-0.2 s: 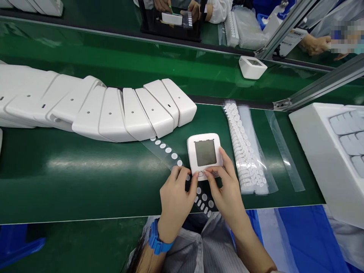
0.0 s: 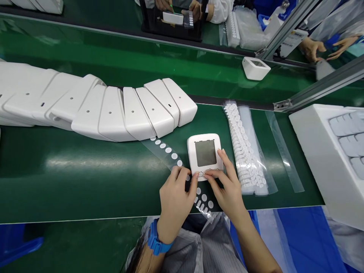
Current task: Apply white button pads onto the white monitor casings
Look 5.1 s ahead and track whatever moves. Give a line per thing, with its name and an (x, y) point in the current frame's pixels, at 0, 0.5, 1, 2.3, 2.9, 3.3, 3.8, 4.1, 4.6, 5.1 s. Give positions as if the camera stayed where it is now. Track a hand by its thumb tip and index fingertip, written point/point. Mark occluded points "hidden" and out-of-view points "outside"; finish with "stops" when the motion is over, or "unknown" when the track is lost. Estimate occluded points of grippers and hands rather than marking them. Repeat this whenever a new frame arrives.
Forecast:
clear strip of white button pads: (179, 162) (179, 163) (179, 163) (176, 173) (177, 173) (176, 176) (183, 147) stops
left hand: (195, 174)/(192, 178) (195, 174)/(191, 178) (194, 174)/(191, 178) (183, 194)/(179, 173) (185, 196)/(182, 179) (180, 191)/(181, 179) (203, 174)/(192, 155) (209, 170)/(193, 150) (213, 170)/(192, 150) unknown
right hand: (209, 175)/(204, 175) (208, 175)/(204, 174) (205, 172)/(207, 173) (195, 205)/(188, 205) (197, 204)/(192, 205) (206, 207)/(202, 211) (222, 169)/(220, 171) stops

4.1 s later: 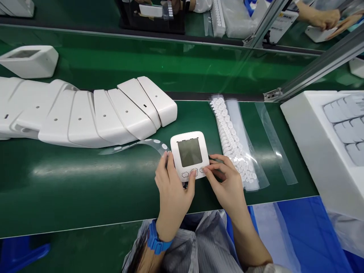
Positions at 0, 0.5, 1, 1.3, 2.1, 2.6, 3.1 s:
right hand: (204, 167)/(203, 170) (205, 168)/(203, 170) (205, 169)/(204, 171) (206, 169)/(209, 168) (207, 168)/(208, 167) (209, 167)/(207, 155) (201, 169)/(201, 157)

